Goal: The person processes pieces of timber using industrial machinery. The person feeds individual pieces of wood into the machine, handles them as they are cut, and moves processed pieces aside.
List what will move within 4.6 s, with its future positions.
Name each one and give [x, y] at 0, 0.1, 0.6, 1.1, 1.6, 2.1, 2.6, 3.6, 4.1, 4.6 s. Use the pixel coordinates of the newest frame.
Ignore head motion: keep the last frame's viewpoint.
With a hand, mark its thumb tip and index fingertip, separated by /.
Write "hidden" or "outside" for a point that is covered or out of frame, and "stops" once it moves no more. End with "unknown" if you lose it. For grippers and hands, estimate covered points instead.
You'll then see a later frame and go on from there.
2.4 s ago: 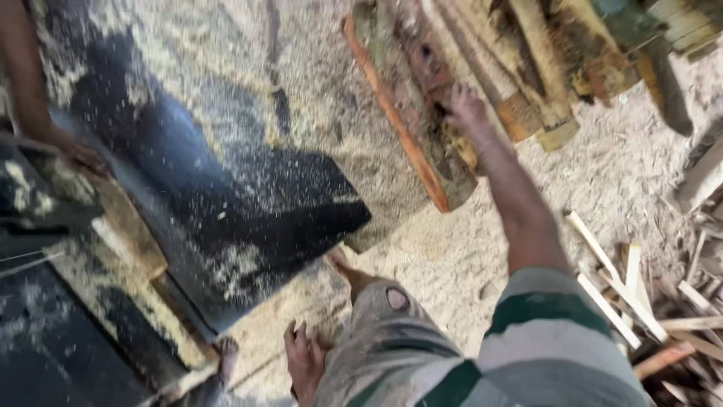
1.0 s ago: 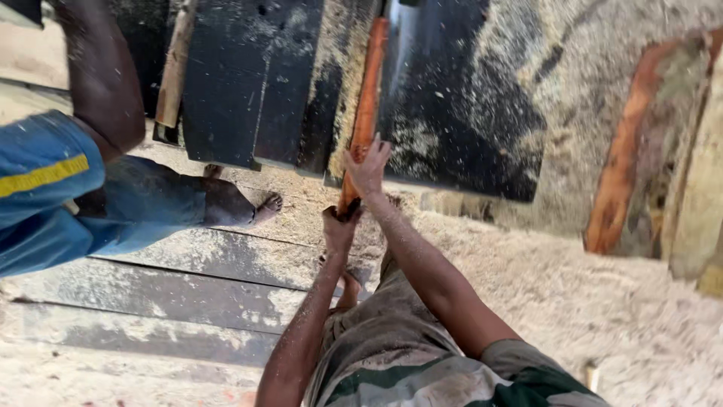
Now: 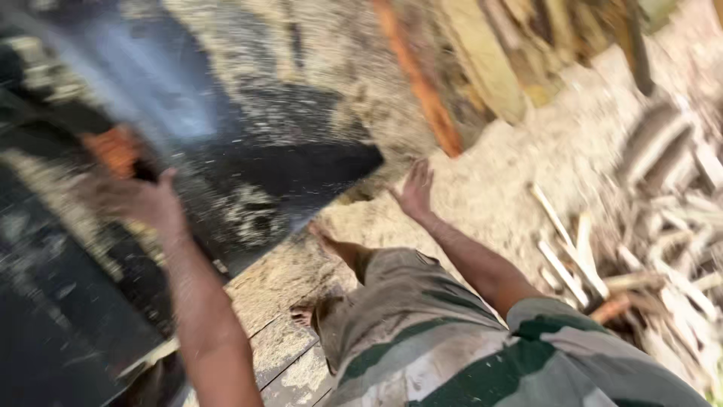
orange timber slab with bark: [424, 74] [424, 74] [424, 74] [366, 186] [337, 254] [245, 267] [182, 201] [143, 158] [139, 129] [135, 98]
left hand: [164, 147]/[76, 168] [172, 171]/[91, 201] [324, 281]/[308, 270] [363, 256]/[348, 254] [355, 355]/[330, 341] [284, 342]/[283, 330] [227, 270]/[185, 264] [177, 224]/[137, 206] [260, 319]/[244, 316] [272, 347]/[259, 344]
right hand: [373, 177]/[413, 140] [416, 170]/[463, 146] [425, 129]/[457, 81] [385, 226]/[360, 234] [351, 247]/[325, 245] [256, 306]/[261, 263] [167, 227]/[182, 188] [137, 171]/[139, 154] [88, 31]/[102, 25] [192, 121]/[205, 87]

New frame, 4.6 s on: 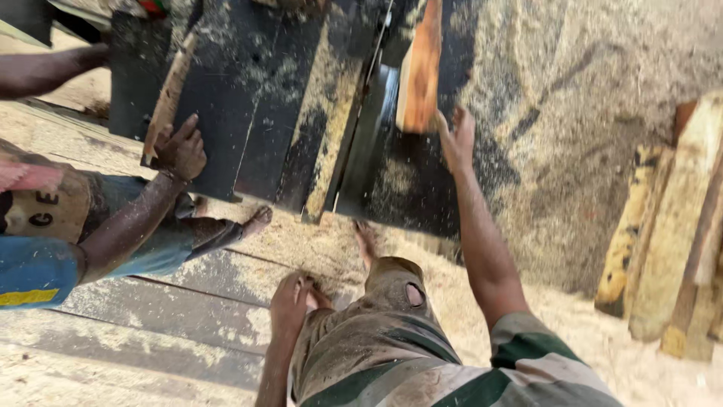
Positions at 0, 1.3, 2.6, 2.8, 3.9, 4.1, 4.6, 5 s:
orange timber slab with bark: [420, 68] [361, 132] [419, 17] outside [346, 167] [356, 119] [355, 128] [359, 114]
left hand: [305, 285]/[299, 273] [372, 184]/[337, 134] [319, 255]/[312, 242] [292, 281]/[284, 273] [332, 262]/[321, 251] [357, 217]/[336, 180] [353, 219]/[336, 175] [342, 185]/[343, 162]
right hand: [433, 109]/[458, 98] [333, 100]/[387, 85] [412, 42]/[428, 42] [360, 185]/[375, 145] [318, 188]/[362, 168] [326, 146]/[370, 125] [349, 138]/[361, 118] [373, 141]/[376, 126]

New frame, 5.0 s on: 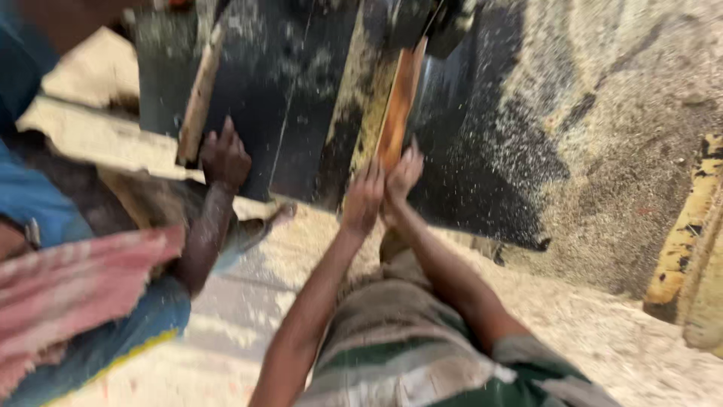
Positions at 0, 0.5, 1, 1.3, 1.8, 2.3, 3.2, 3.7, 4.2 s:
orange timber slab with bark: [399, 107] [413, 48] hidden hidden hidden hidden hidden hidden hidden
thin pale tapered slab: [712, 305] [712, 305] [712, 305] outside [636, 267] [393, 268] [399, 109] [415, 87] hidden
long pinkish plank: hidden hidden hidden hidden hidden hidden [538, 123] [535, 127] [443, 203]
left hand: [377, 181]/[379, 158] [353, 232]/[349, 218] [330, 322]/[323, 314] [350, 283]/[337, 277] [465, 284]/[440, 268] [349, 313]/[352, 311] [395, 159]/[369, 130] [415, 125]/[381, 89] [419, 297]/[389, 256]
right hand: [415, 137]/[416, 120] [450, 82]/[476, 74] [587, 298]/[654, 325] [677, 308]/outside [481, 288]/[474, 264] [343, 280]/[381, 250] [423, 108]/[456, 88] [481, 191]/[544, 178] [415, 262]/[412, 250]

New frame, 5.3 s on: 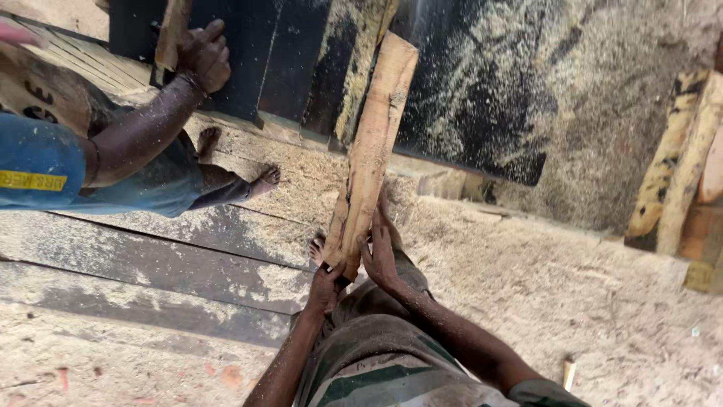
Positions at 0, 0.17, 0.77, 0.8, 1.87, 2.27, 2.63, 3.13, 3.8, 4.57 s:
long pinkish plank: [371, 153] [379, 119] [401, 37] [402, 32] outside hidden hidden hidden hidden hidden
yellow timber with black spots: [667, 164] [667, 164] [667, 164] [667, 164] [667, 164] [664, 167] [553, 166] [390, 194] [386, 54] [389, 27]
left hand: [343, 256]/[343, 245] [353, 224]/[354, 217] [379, 185]/[370, 191] [372, 200]/[364, 210] [357, 237]/[346, 236] [377, 239]/[365, 230] [460, 236]/[452, 189] [374, 270]/[358, 244] [376, 130]/[330, 151] [368, 134]/[368, 105]
right hand: [358, 233]/[375, 204] [365, 192]/[382, 164] [411, 3]/outside outside [627, 211]/[702, 217] [624, 194]/[645, 199] [504, 194]/[477, 179] [379, 231]/[402, 209] [388, 67]/[402, 64] [397, 74]/[411, 63]

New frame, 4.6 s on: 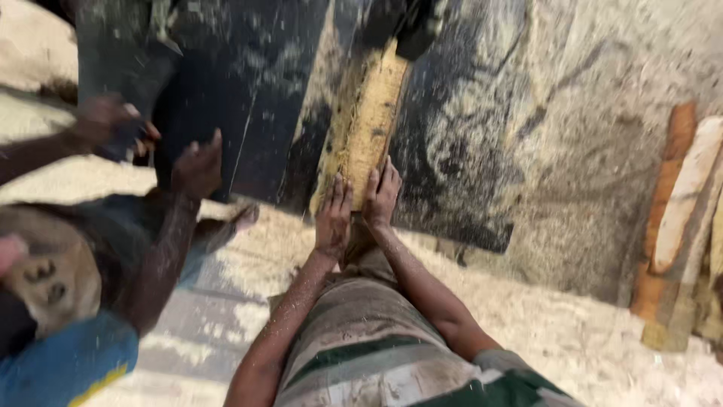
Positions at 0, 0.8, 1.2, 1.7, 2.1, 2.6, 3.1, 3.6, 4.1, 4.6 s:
yellow timber with black spots: [367, 124] [404, 78] [404, 78] [404, 78] [453, 120] [355, 187] [372, 130] [372, 109] [377, 72] outside
left hand: [347, 208]/[348, 181] [344, 185]/[337, 162] [285, 374]/[275, 391] [310, 279]/[295, 269] [318, 297]/[309, 279] [320, 277]/[319, 250] [339, 203]/[337, 177] [344, 174]/[348, 145] [345, 175]/[340, 157] [294, 307]/[285, 300]
right hand: [375, 162]/[389, 146] [375, 167]/[408, 132] [566, 192]/[594, 204] [473, 133]/[493, 122] [426, 130]/[475, 106] [321, 201]/[376, 179] [338, 120]/[395, 101] [383, 125]/[390, 109] [406, 24]/[395, 26] [460, 126]/[462, 120]

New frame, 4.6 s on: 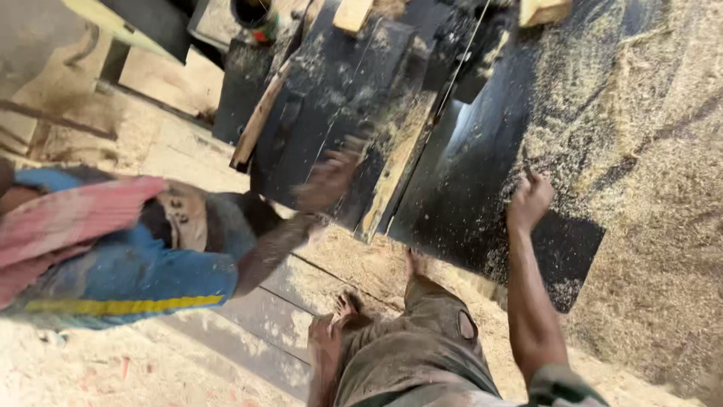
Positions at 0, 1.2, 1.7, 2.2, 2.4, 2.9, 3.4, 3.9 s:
yellow timber with black spots: [544, 11] [414, 205] [435, 154] [436, 140] [439, 133] hidden hidden hidden
small black strip: [528, 170] hidden hidden hidden hidden hidden [530, 208] [538, 273]
left hand: [339, 320]/[333, 311] [368, 309]/[373, 283] [395, 238]/[400, 212] [410, 176]/[417, 153] [413, 181]/[413, 165] [368, 302]/[368, 296] [349, 304]/[345, 295] [346, 333]/[336, 319]
right hand: [527, 168]/[530, 163] [377, 231]/[425, 219] [405, 163]/[441, 150] [448, 133]/[450, 121] [458, 104]/[460, 90] [504, 106]/[507, 95] [521, 205]/[531, 196] [521, 278]/[554, 273]

